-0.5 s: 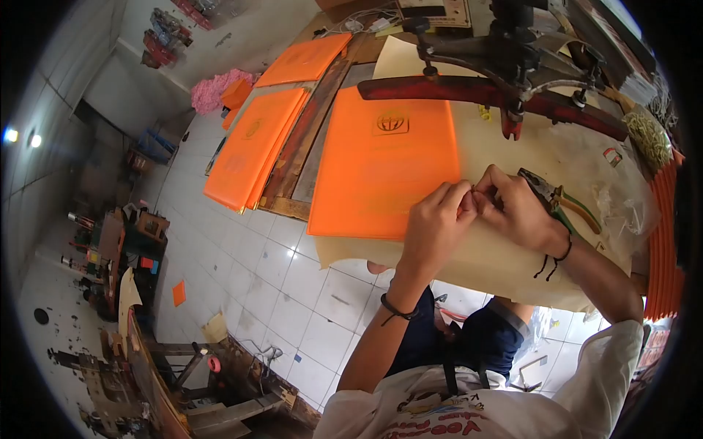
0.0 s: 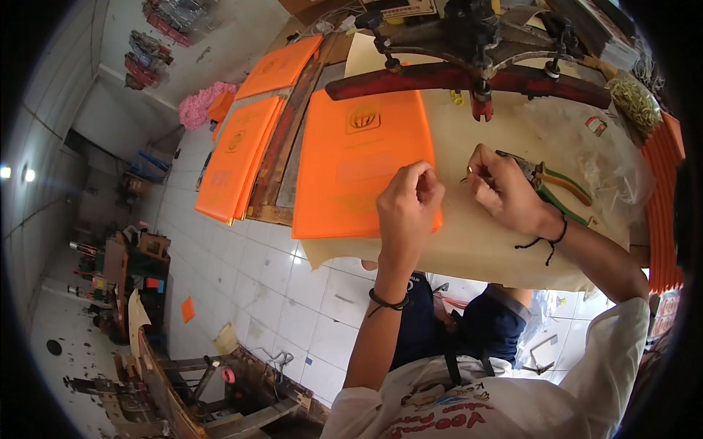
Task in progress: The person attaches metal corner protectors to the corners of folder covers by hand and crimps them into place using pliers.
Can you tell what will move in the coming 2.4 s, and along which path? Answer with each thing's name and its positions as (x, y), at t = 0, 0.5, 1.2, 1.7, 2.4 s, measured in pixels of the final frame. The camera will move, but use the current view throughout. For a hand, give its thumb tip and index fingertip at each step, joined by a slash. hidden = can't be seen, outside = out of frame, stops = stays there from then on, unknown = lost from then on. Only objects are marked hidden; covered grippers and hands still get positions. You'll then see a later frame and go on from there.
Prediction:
small gold metal corner protector: (467, 175) (459, 178) (460, 190) (461, 182) (457, 186)
left hand: (431, 179)/(428, 172) (451, 188)/(448, 182) (442, 188)/(442, 179) (448, 189)/(444, 186) (450, 200)/(448, 183)
right hand: (469, 187)/(475, 177) (467, 191)/(473, 181) (467, 200)/(472, 189) (468, 193)/(474, 185) (462, 199)/(469, 190)

